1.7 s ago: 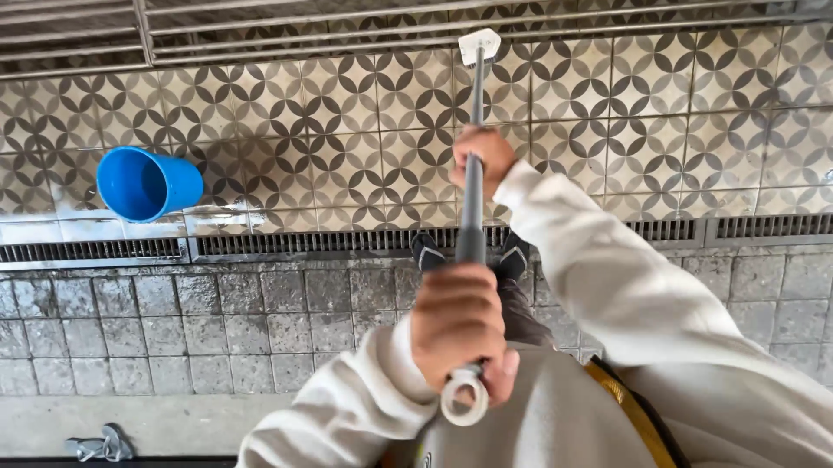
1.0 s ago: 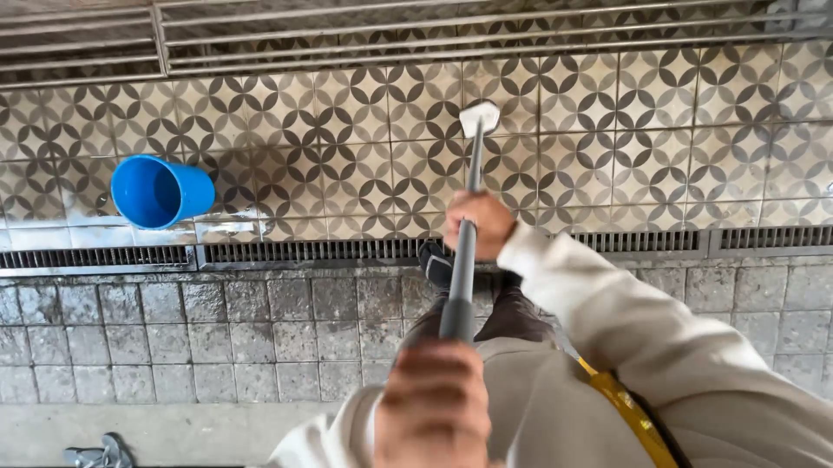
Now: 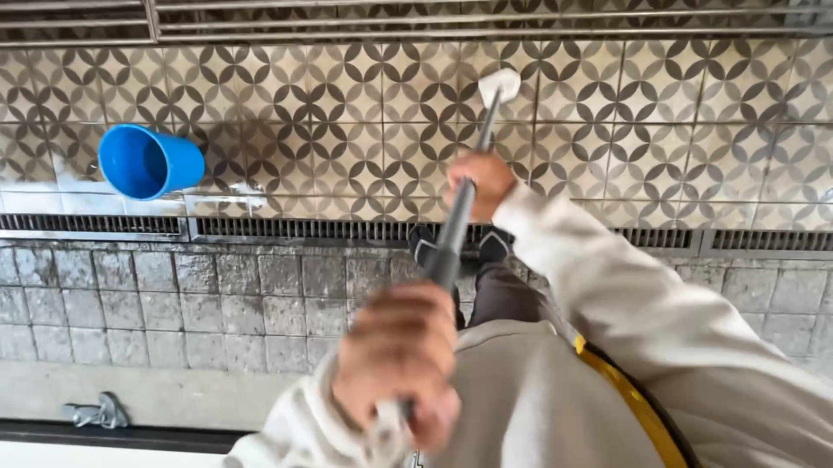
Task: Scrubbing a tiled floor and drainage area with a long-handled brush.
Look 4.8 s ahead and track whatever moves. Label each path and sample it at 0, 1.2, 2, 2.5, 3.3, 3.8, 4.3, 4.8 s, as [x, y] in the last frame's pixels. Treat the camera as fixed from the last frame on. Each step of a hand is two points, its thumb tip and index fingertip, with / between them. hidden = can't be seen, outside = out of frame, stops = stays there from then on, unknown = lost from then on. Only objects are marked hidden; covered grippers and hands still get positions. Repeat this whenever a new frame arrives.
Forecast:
long-handled scrub brush with gray pole and white head: [462, 205] [573, 277] [553, 278] [537, 295] [435, 257] [347, 224] [318, 201] [302, 152]
left hand: [469, 394]/[447, 399] outside outside outside [459, 460]/[449, 459] [340, 386]/[330, 394] [267, 366]/[272, 353] [197, 301]/[210, 308]
right hand: [449, 200]/[468, 199] [527, 242]/[547, 237] [509, 241]/[524, 238] [495, 255]/[509, 251] [426, 233]/[439, 229] [358, 208]/[373, 206] [339, 190]/[356, 186] [338, 157]/[352, 155]

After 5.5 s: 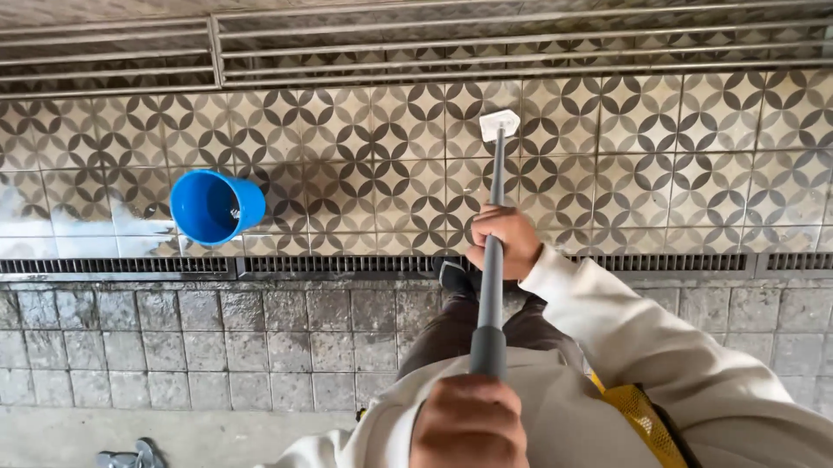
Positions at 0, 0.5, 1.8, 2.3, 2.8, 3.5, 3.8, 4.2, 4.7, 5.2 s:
long-handled scrub brush with gray pole and white head: [493, 260] [494, 266] [642, 371] [651, 388] [610, 403] [626, 363] [665, 376] [706, 411] [728, 387] [721, 380]
left hand: [526, 411]/[491, 409] [514, 437]/[491, 434] outside outside outside outside outside outside outside outside
right hand: [471, 234]/[492, 232] [473, 241]/[492, 242] [567, 324]/[585, 321] [580, 327]/[602, 329] [556, 344]/[576, 344] [559, 309]/[578, 312] [589, 325]/[609, 327] [616, 341]/[635, 342] [634, 334]/[658, 332] [633, 326]/[655, 325]

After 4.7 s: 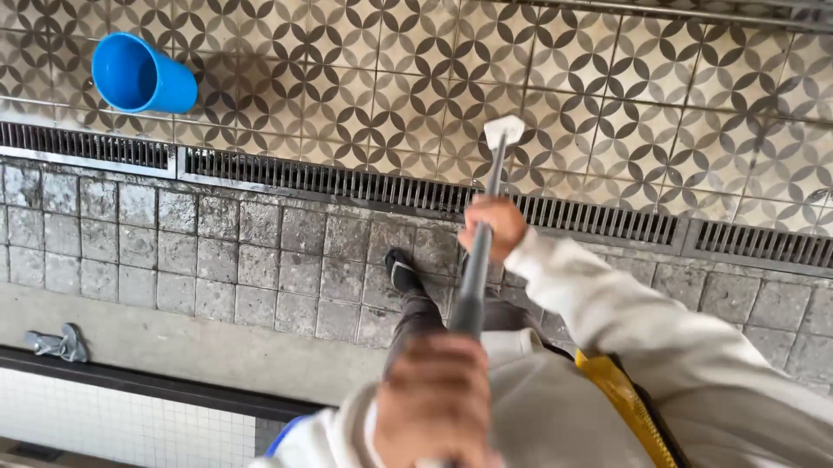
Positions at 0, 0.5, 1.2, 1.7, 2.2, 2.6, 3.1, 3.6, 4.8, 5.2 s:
long-handled scrub brush with gray pole and white head: [480, 247] [484, 247] [478, 223] [499, 256] [497, 275] [471, 264] [471, 275] [469, 272] [443, 211] [428, 227]
left hand: [493, 434]/[472, 422] [518, 419]/[505, 420] [516, 385]/[495, 398] [549, 449]/[527, 446] outside/[513, 464] [519, 460]/[496, 456] outside [529, 466]/outside [477, 376]/[461, 391] [443, 385]/[417, 392]
right hand: [465, 235]/[485, 234] [465, 228]/[483, 227] [457, 215]/[475, 212] [472, 231]/[489, 229] [471, 242]/[487, 238] [450, 240]/[465, 237] [451, 244]/[468, 240] [448, 245]/[464, 241] [429, 199]/[443, 196] [419, 216]/[435, 214]

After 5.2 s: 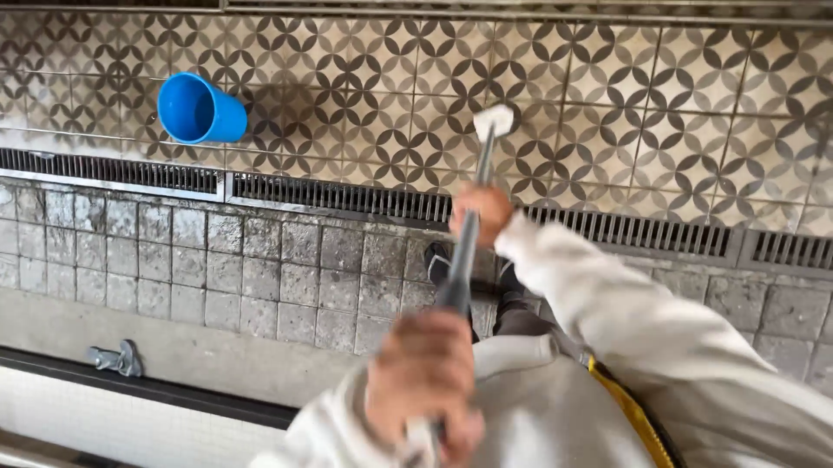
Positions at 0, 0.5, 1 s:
long-handled scrub brush with gray pole and white head: [466, 235] [434, 187] [435, 145]
left hand: [483, 395]/[457, 401] [389, 329]/[369, 326] [374, 276]/[355, 269]
right hand: [458, 223]/[473, 221] [432, 193]/[446, 195] [442, 162]/[456, 163]

